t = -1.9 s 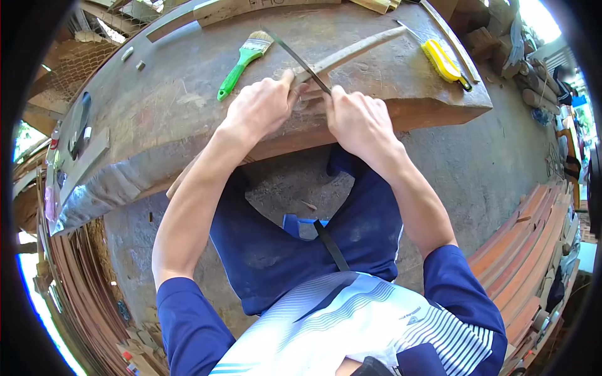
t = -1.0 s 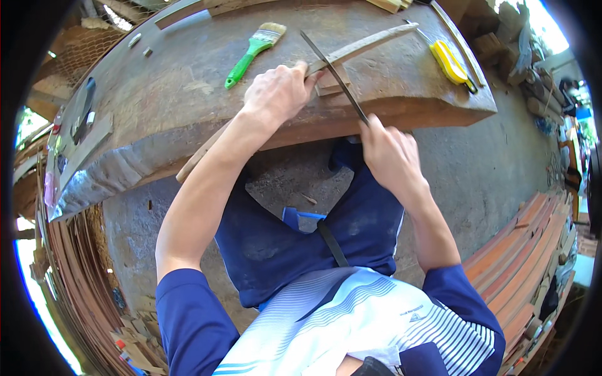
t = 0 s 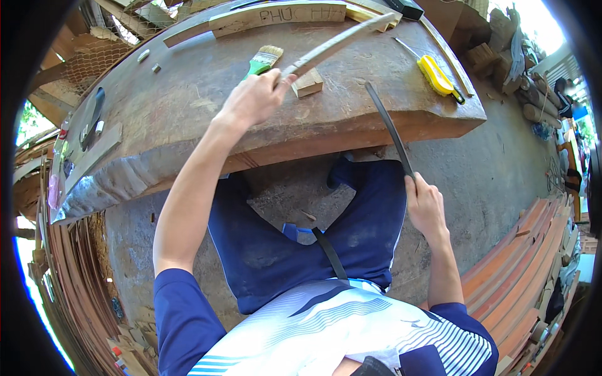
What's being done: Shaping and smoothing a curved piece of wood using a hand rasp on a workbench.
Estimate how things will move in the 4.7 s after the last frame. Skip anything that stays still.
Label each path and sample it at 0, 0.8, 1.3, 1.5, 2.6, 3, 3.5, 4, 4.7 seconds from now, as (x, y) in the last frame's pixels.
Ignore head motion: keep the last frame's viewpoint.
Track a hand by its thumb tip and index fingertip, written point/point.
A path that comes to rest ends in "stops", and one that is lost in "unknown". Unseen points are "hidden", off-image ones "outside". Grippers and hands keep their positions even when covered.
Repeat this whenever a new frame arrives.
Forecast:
long curved wooden strip: (287, 73) (300, 74) (302, 75) (300, 75) (306, 73) (307, 72) (305, 74) (302, 76) (310, 80)
long metal hand rasp: (395, 136) (301, 59) (301, 62) (307, 71) (333, 100) (336, 79) (313, 73) (322, 89) (321, 80)
left hand: (290, 77)/(275, 85) (303, 81)/(287, 82) (305, 81)/(287, 84) (300, 79)/(284, 82) (307, 78)/(291, 83) (305, 79)/(287, 83) (305, 79)/(286, 84) (305, 79)/(284, 82) (313, 84)/(295, 85)
right hand: (409, 178)/(412, 184) (323, 86)/(334, 97) (320, 87)/(329, 98) (327, 101)/(336, 111) (350, 139)/(359, 151) (358, 118)/(366, 128) (333, 103)/(343, 112) (345, 121)/(354, 133) (339, 110)/(350, 122)

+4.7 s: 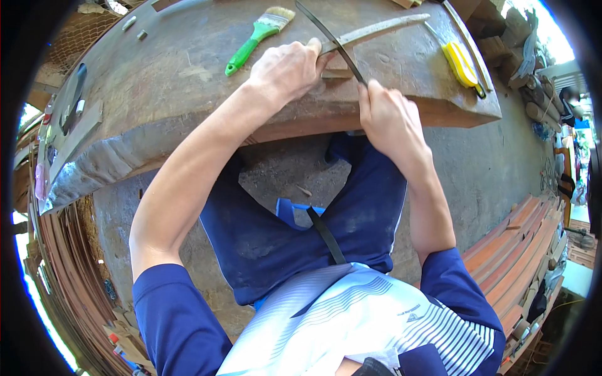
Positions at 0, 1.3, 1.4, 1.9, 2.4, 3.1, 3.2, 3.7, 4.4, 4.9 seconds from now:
long curved wooden strip: (325, 48) (319, 44) (318, 46) (317, 45) (294, 32) (305, 28) (310, 30) (310, 37) stops
long metal hand rasp: (340, 50) (337, 45) (332, 43) (345, 71) (330, 57) (350, 14) outside outside outside outside
left hand: (330, 53)/(307, 53) (323, 54)/(293, 54) (323, 55)/(292, 56) (322, 53)/(292, 53) (297, 39)/(273, 42) (297, 30)/(275, 40) (298, 32)/(276, 46) (288, 25)/(272, 38) (242, 22)/(226, 39) (255, 22)/(241, 36)
right hand: (360, 87)/(369, 101) (357, 82)/(364, 95) (354, 80)/(362, 94) (364, 116)/(372, 129) (348, 98)/(359, 107) (369, 63)/(373, 77) (387, 42)/(389, 56) (370, 1)/(371, 12) (400, 11)/(404, 25) (397, 11)/(400, 22)

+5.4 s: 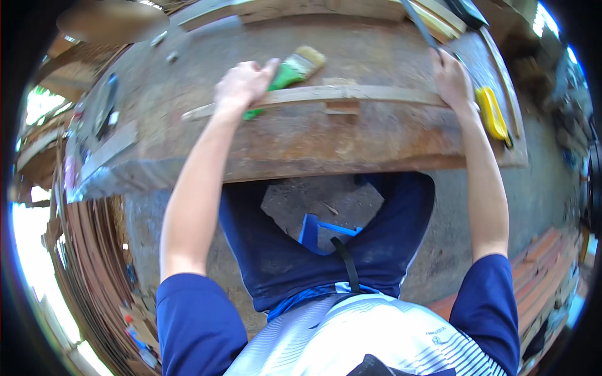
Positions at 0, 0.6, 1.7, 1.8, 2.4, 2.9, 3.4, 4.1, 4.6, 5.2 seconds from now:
long curved wooden strip: (337, 92) (338, 93) (352, 89) (354, 86) (340, 85) (337, 87) (342, 97) (343, 109) (341, 118) (338, 118)
long metal hand rasp: (425, 34) (422, 7) (371, 88) (368, 80) (361, 99) (359, 101) (359, 116) (343, 105) (346, 118) (368, 156)
left hand: (275, 62)/(258, 78) (323, 103)/(286, 109) (354, 77)/(333, 99) (355, 75)/(336, 97) (342, 98)/(326, 87) (341, 93)/(322, 86) (340, 106)/(324, 103) (338, 121)/(323, 120) (343, 128)/(326, 126) (341, 130)/(325, 128)
right hand: (432, 50)/(433, 59) (434, 41)/(440, 52) (392, 131)/(401, 142) (389, 118)/(398, 129) (387, 144)/(396, 157) (380, 144)/(387, 156) (382, 161)/(395, 171) (372, 145)/(379, 150) (367, 162)/(382, 168) (388, 197)/(400, 201)

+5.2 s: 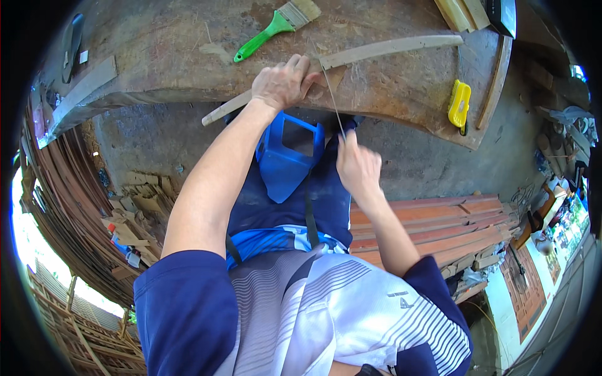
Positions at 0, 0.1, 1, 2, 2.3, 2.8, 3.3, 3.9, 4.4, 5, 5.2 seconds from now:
long curved wooden strip: (318, 65) (320, 64) (304, 42) (344, 55) (343, 49) (340, 52) (338, 56) (340, 58) (344, 63) (346, 59) (343, 54)
long metal hand rasp: (334, 103) (345, 108) (329, 78) (361, 112) (351, 82) (347, 65) (348, 82) (352, 90) (355, 88) (357, 90) (367, 105)
left hand: (317, 76)/(304, 69) (317, 73)/(305, 66) (297, 52)/(284, 46) (340, 64)/(322, 45) (335, 63)/(325, 43) (337, 64)/(323, 45) (337, 66)/(321, 51) (342, 69)/(325, 52) (346, 73)/(329, 55) (344, 69)/(327, 51) (348, 67)/(331, 50)
right hand: (340, 140)/(349, 145) (354, 148)/(362, 153) (345, 116)/(351, 120) (352, 144)/(354, 142) (353, 115)/(358, 115) (350, 98)/(356, 99) (351, 118)/(357, 120) (354, 128)/(358, 132) (354, 124)/(359, 127) (356, 127)/(361, 129) (364, 142)/(369, 146)

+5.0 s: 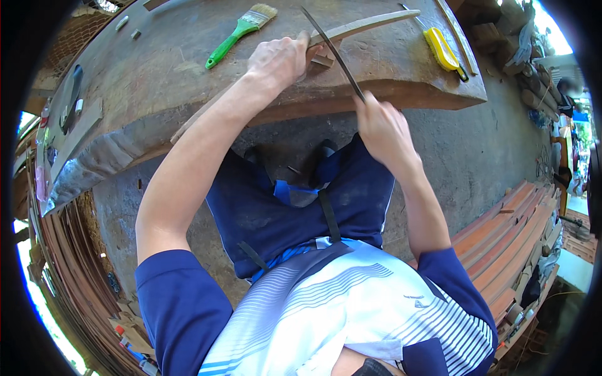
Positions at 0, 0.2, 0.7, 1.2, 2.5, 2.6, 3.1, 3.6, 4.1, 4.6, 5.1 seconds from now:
long curved wooden strip: (315, 39) (311, 35) (300, 31) (298, 31) (300, 47) (305, 53) (307, 54) (292, 43) (280, 50) (289, 41) (293, 41)
long metal hand rasp: (339, 58) (357, 69) (323, 37) (321, 39) (308, 39) (310, 42) (327, 64) (395, 117) (348, 121) (339, 101) (361, 96)
small wooden block: (323, 57) (323, 57) (323, 57) (323, 57) (323, 57) (323, 57) (323, 57) (323, 57) (314, 56) (305, 37) (317, 39)
left hand: (317, 47)/(296, 43) (320, 42)/(299, 42) (307, 36)/(286, 38) (303, 36)/(284, 39) (304, 55)/(283, 55) (308, 60)/(288, 60) (315, 57)/(294, 54) (300, 47)/(281, 47) (280, 61)/(268, 54) (291, 42)/(280, 41) (299, 47)/(280, 46)
right hand: (358, 102)/(367, 111) (377, 115)/(385, 127) (347, 69)/(357, 79) (339, 65)/(343, 69) (327, 78)/(336, 87) (329, 79)/(337, 89) (341, 105)/(348, 115) (400, 164)/(400, 173) (364, 161)/(361, 167) (354, 140)/(354, 151) (362, 143)/(358, 143)

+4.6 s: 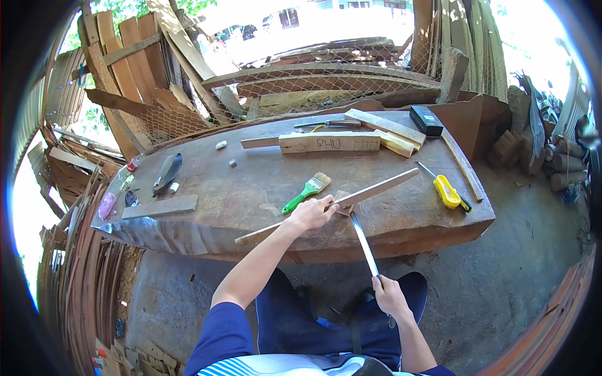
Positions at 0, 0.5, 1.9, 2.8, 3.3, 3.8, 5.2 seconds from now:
long curved wooden strip: (336, 205) (339, 205) (340, 205) (344, 193) (345, 196) (345, 195) (359, 196)
long metal hand rasp: (367, 250) (383, 245) (338, 186) (373, 224) (345, 182) (339, 180) (354, 181)
left hand: (337, 206)/(331, 204) (342, 210)/(331, 208) (344, 208)/(334, 205) (343, 204)/(332, 204) (347, 200)/(333, 201) (347, 201)/(334, 201) (358, 198)/(350, 209)
right hand: (375, 278)/(376, 287) (382, 281)/(380, 281) (351, 210)/(356, 215) (383, 254)/(386, 256) (355, 202)/(360, 207) (353, 202)/(359, 209) (368, 205)/(375, 209)

